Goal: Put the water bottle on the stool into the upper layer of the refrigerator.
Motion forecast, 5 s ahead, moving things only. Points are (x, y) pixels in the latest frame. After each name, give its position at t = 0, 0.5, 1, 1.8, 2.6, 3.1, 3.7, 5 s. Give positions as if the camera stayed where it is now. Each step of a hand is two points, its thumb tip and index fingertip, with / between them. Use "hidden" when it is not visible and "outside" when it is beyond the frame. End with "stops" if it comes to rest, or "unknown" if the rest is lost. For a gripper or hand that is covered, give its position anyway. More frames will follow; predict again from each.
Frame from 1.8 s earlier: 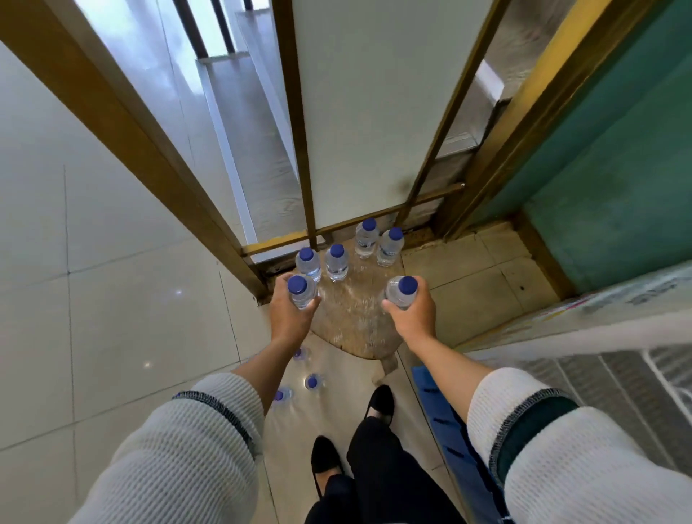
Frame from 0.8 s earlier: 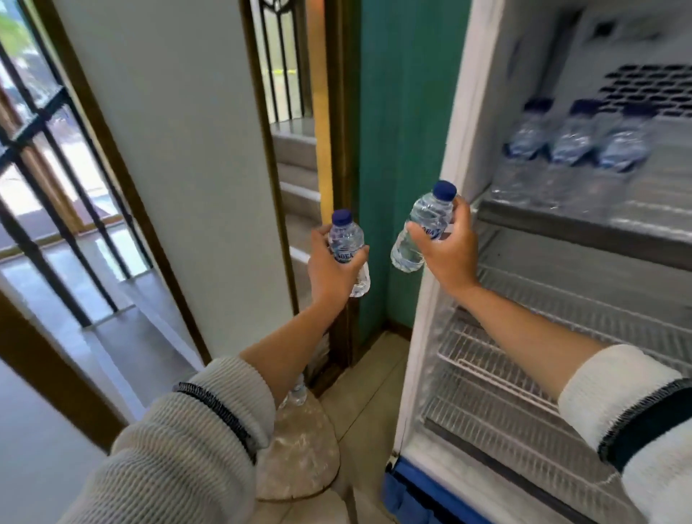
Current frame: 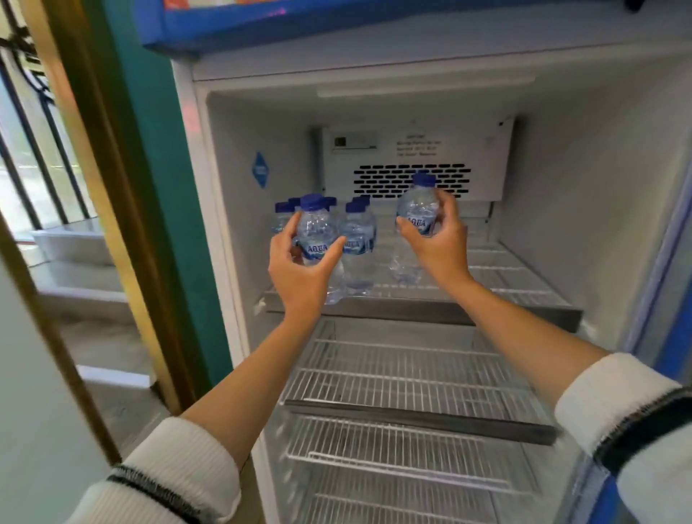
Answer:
small blue-capped water bottle: (318, 246) (322, 245) (334, 243) (410, 245) (392, 245) stops
small blue-capped water bottle: (414, 227) (399, 237) (395, 236) (399, 204) (399, 204) hidden hidden hidden
left hand: (340, 238)/(299, 213) (344, 237)/(303, 212) (356, 233)/(315, 211) (434, 246)/(391, 221) (367, 310)/(340, 273) (312, 372)/(297, 325) outside outside
right hand: (398, 222)/(426, 195) (384, 237)/(400, 213) (398, 219)/(400, 211) (428, 232)/(439, 232) (384, 284)/(405, 260) (358, 290)/(397, 260) outside/(136, 503) outside

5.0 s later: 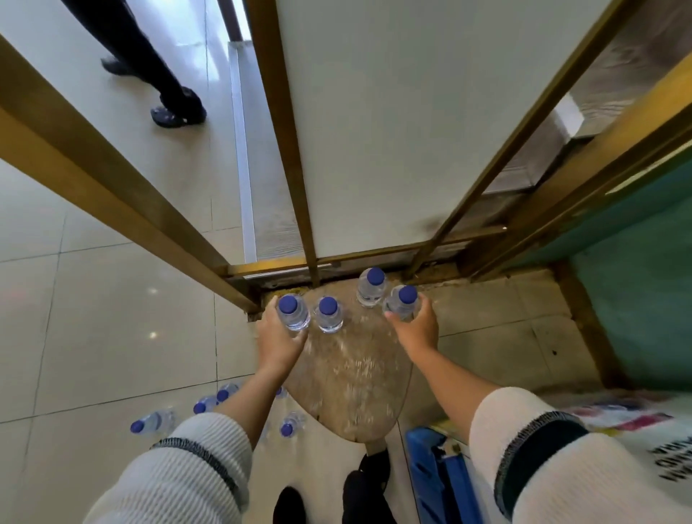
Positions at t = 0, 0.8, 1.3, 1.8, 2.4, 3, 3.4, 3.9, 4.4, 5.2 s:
small blue-capped water bottle: (292, 312) (279, 337) (252, 382) hidden hidden hidden hidden hidden hidden hidden
small blue-capped water bottle: (401, 304) (417, 352) (452, 464) hidden hidden hidden hidden hidden hidden hidden
left hand: (316, 323)/(285, 298) (302, 337)/(278, 315) (295, 375)/(274, 328) unknown
right hand: (386, 311)/(415, 293) (397, 351)/(419, 337) (432, 416)/(477, 400) unknown

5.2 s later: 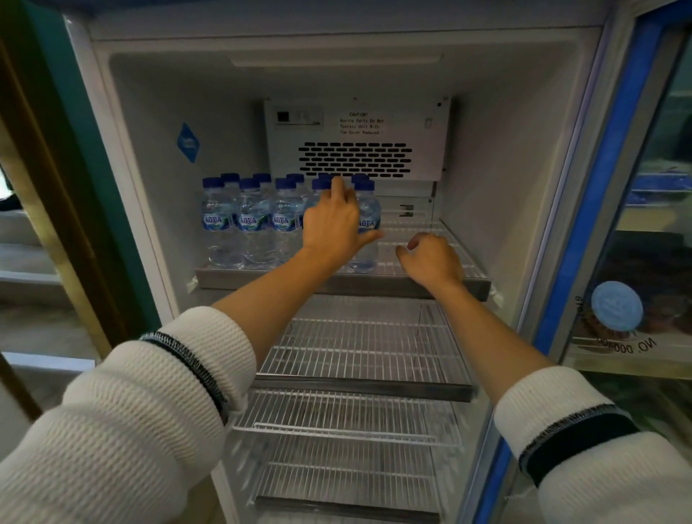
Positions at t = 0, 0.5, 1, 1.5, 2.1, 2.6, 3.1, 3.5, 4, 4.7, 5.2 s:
small blue-capped water bottle: outside outside outside outside outside outside outside outside outside outside (52, 387)
small blue-capped water bottle: outside outside outside outside outside outside outside outside outside (75, 488) (149, 370)
left hand: (380, 231)/(343, 196) (322, 318)/(305, 262) (312, 326)/(301, 263) (161, 409)/(144, 350) outside outside outside outside outside outside (63, 368)/(20, 351)
right hand: (399, 245)/(410, 248) (349, 265)/(370, 237) (339, 262)/(373, 237) (222, 360)/(229, 321) outside/(64, 499) outside outside outside outside (43, 498)/(76, 457) (117, 371)/(142, 332)

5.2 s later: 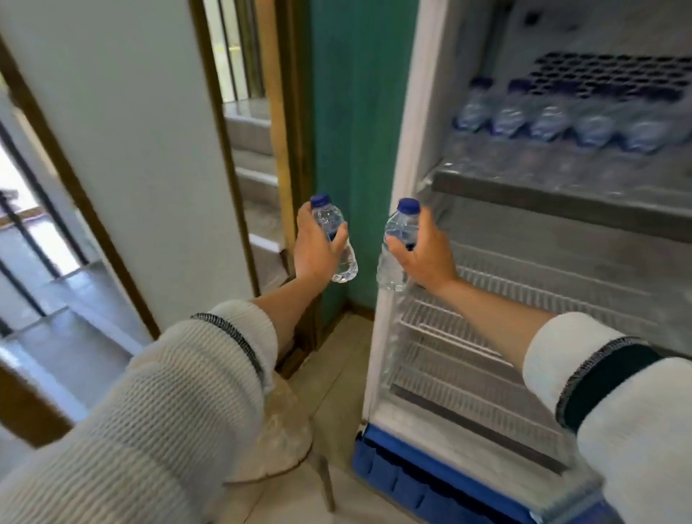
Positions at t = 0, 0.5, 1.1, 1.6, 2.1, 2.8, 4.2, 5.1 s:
small blue-capped water bottle: (333, 238) (535, 143) (597, 136) (599, 135) (596, 136) (595, 137) outside (691, 153)
small blue-capped water bottle: (398, 244) (638, 149) outside (668, 146) (664, 148) (668, 147) hidden outside
left hand: (344, 225)/(318, 205) (566, 124)/(518, 94) (640, 111)/(589, 77) (643, 116)/(594, 84) (641, 119)/(593, 88) (638, 119)/(592, 88) outside (641, 217)/(632, 161)
right hand: (387, 236)/(402, 212) (635, 124)/(678, 93) outside (671, 129)/outside (640, 175)/(662, 152) (634, 175)/(664, 156) outside outside

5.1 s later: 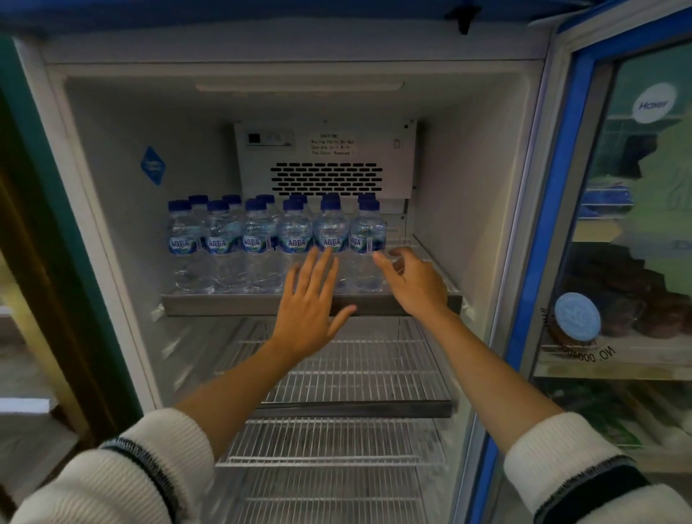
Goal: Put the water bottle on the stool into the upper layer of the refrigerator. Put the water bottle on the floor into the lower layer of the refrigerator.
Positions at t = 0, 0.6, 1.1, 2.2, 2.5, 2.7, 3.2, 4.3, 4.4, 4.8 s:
left hand: (353, 304)/(330, 257) (337, 330)/(321, 279) (333, 341)/(321, 279) unknown
right hand: (373, 255)/(389, 253) (356, 278)/(376, 255) (346, 278)/(384, 245) outside outside outside outside outside outside unknown

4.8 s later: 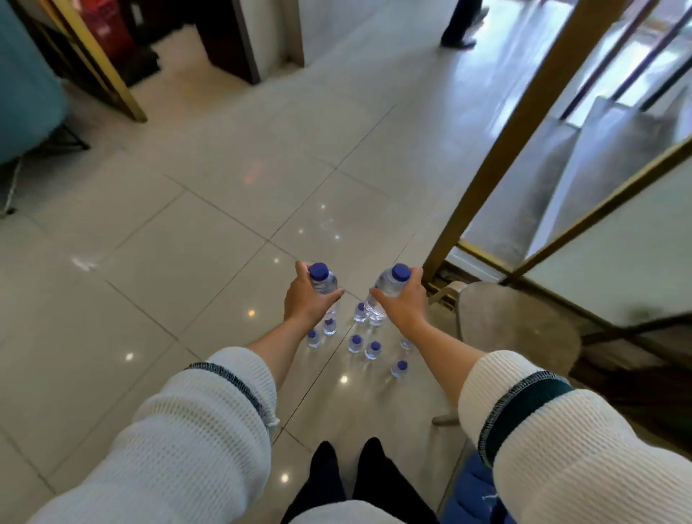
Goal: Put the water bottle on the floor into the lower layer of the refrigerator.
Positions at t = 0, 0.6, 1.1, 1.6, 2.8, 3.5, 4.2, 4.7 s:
small blue-capped water bottle: (323, 285) (532, 231) outside outside outside outside outside outside
small blue-capped water bottle: (387, 290) (630, 277) outside outside hidden hidden outside hidden
left hand: (346, 291)/(315, 275) (571, 241)/(540, 199) outside outside unknown
right hand: (371, 288)/(399, 274) (620, 250)/(664, 258) outside unknown

